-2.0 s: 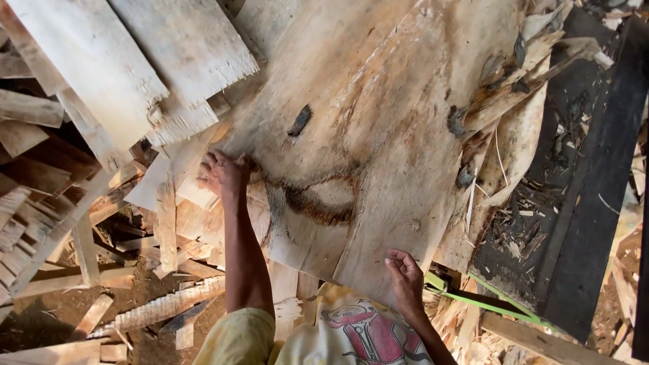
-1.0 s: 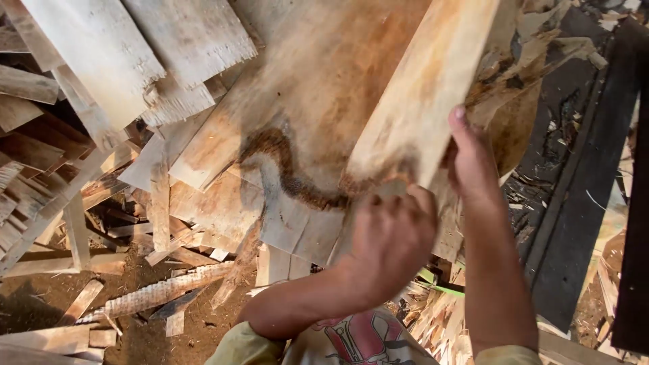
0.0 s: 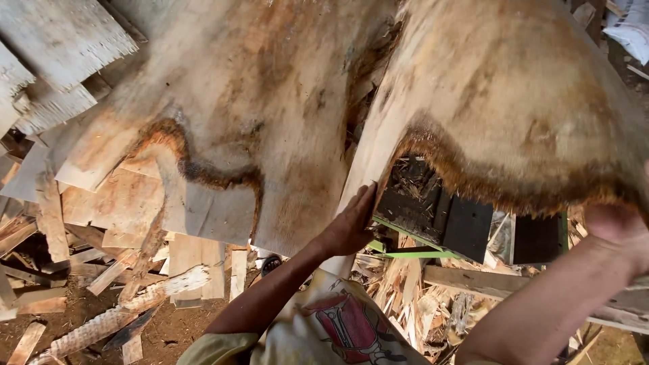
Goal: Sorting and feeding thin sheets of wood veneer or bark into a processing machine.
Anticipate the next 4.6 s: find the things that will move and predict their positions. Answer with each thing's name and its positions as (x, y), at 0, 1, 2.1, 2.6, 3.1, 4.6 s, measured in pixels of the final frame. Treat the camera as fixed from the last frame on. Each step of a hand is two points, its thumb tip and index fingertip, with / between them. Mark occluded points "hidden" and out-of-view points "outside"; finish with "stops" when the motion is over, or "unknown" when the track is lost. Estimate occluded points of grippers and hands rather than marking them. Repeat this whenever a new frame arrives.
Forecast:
notched wood veneer sheet with bark edge: (497, 91) (458, 130) (468, 155) (465, 174) (468, 172) (463, 138)
left hand: (372, 234)/(374, 183) (374, 266)/(383, 231) (345, 253)/(341, 221) (345, 254)/(339, 223) (342, 263)/(340, 235) (350, 279)/(366, 251)
right hand: (617, 207)/outside (512, 189)/(512, 175) (530, 271)/(560, 256) (515, 293)/(555, 289) (527, 307)/(550, 309) (483, 245)/(481, 259)

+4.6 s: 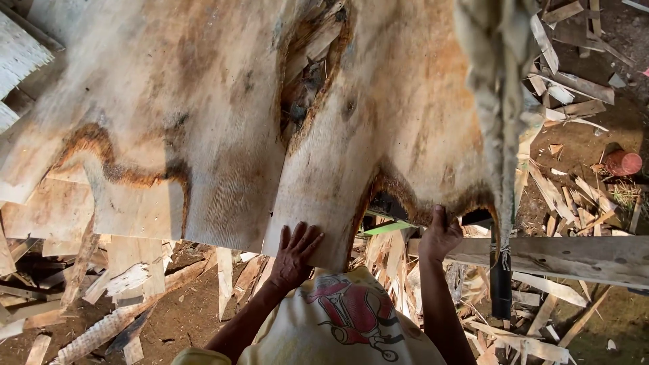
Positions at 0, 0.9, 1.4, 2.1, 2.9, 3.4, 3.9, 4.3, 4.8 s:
notched wood veneer sheet with bark edge: (401, 106) (386, 103) (443, 108) (439, 114) (393, 82) (488, 82) (433, 59) (398, 91) (354, 120)
left hand: (312, 262)/(322, 232) (307, 267)/(320, 236) (338, 270)/(344, 239) (252, 237)/(273, 224) unknown
right hand: (439, 209)/(439, 223) (409, 198)/(417, 199) (473, 190)/(480, 186) (475, 206)/(502, 210) (429, 227)/(423, 225) (456, 210)/(453, 227) (422, 195)/(420, 199) (394, 231)/(391, 229) (403, 234)/(402, 227)

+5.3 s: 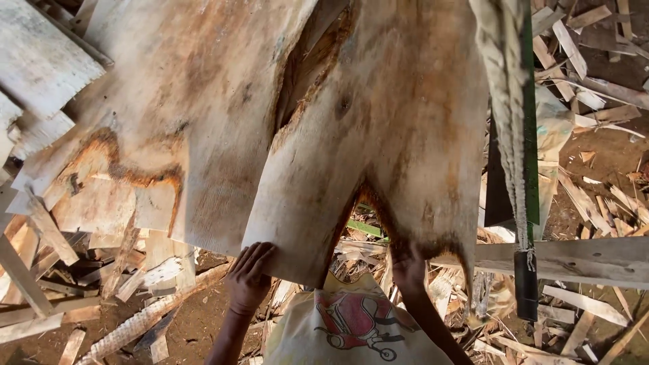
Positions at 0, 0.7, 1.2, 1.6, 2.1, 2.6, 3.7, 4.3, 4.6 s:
notched wood veneer sheet with bark edge: (380, 132) (392, 139) (416, 131) (398, 124) (387, 114) (393, 122) (389, 133) (399, 168) (390, 185)
left hand: (265, 258)/(273, 247) (265, 206)/(253, 175) (275, 190)/(253, 163) (276, 190)/(253, 161) (275, 184)/(251, 159) (274, 184)/(252, 157) (269, 181)/(247, 154) (267, 182)/(243, 153) (265, 189)/(246, 164)
right hand: (413, 242)/(404, 238) (349, 234)/(345, 226) (403, 240)/(395, 229) (374, 223)/(371, 219) (361, 215)/(360, 214) (360, 221)/(363, 216) (347, 250)/(345, 247) (351, 275)/(348, 273) (316, 293)/(316, 289)

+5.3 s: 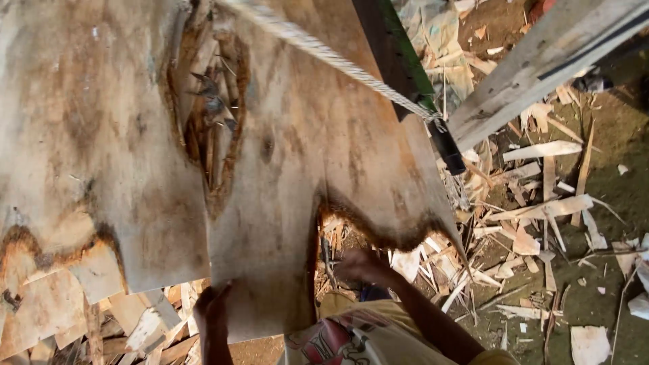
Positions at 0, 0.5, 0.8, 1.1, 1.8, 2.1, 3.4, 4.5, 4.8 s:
notched wood veneer sheet with bark edge: (319, 152) (313, 155) (295, 161) (290, 156) (151, 136) (224, 138) (252, 101) (257, 85) (248, 80)
green cutter blade lever with black handle: (398, 61) (398, 61) (398, 61) (398, 61) (398, 61) (398, 61) (398, 61) (359, 40) (355, 37)
left hand: (231, 283)/(224, 291) (214, 333)/(219, 323) (219, 319)/(207, 340) (225, 319)/(218, 327) (288, 278)/(293, 278) (301, 270)/(318, 256) (181, 249)/(193, 235) (205, 176)/(203, 172) (198, 163)/(195, 159)
right hand: (340, 272)/(338, 268) (432, 208)/(429, 203) (409, 194)/(401, 189) (403, 188)/(390, 167) outside (301, 225)/(293, 191) (419, 186)/(419, 178) (404, 112)/(405, 106) (401, 107)/(404, 102)

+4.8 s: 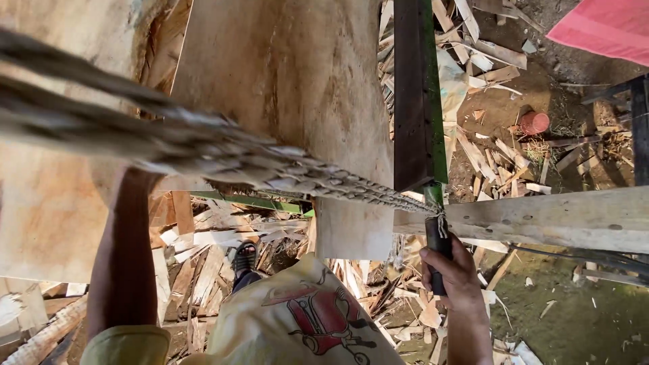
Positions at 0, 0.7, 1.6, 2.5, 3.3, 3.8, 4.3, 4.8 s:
notched wood veneer sheet with bark edge: (284, 91) (280, 94) (297, 78) (291, 85) (286, 89) (296, 106) (289, 104) (241, 83)
green cutter blade lever with black handle: (418, 112) (393, 115) (418, 120) (405, 124) (403, 122) (437, 122) stops
left hand: (183, 159)/(182, 149) (187, 135)/(184, 120) (207, 109)/(209, 96) (205, 115)/(204, 107) (202, 122)/(201, 110) (204, 147)/(209, 139) (209, 101)/(208, 96) (171, 136)/(168, 132)
right hand: (424, 251)/(430, 244) (380, 250)/(386, 244) (411, 247)/(418, 240) (392, 254)/(402, 244) (392, 258)/(397, 255) (376, 239)/(383, 245) (373, 228)/(369, 230) (380, 214)/(397, 207)

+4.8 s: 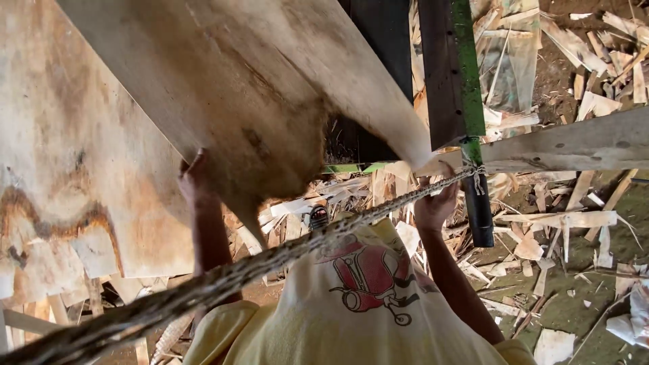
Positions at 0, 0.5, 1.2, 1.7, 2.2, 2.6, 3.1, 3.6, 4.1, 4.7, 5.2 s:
notched wood veneer sheet with bark edge: (248, 76) (240, 83) (220, 63) (196, 131) (112, 85) (140, 85) (172, 108) (230, 135) (265, 147) (254, 142) (244, 146)
green cutter blade lever with black handle: (451, 81) (451, 81) (451, 81) (451, 81) (451, 81) (451, 81) (451, 81) (451, 81) (451, 81) (451, 81) (478, 109)
left hand: (203, 146)/(200, 143) (298, 161)/(297, 159) (192, 115)/(184, 125) outside (169, 6)/(145, 4) (225, 136)/(243, 138) (193, 174)/(199, 168) (221, 214)/(227, 208) (282, 222)/(289, 212) (286, 234)/(291, 227) (284, 241)/(290, 236)
right hand: (424, 175)/(442, 164) (342, 209)/(345, 180) (355, 173)/(347, 149) (338, 159)/(320, 134) unknown

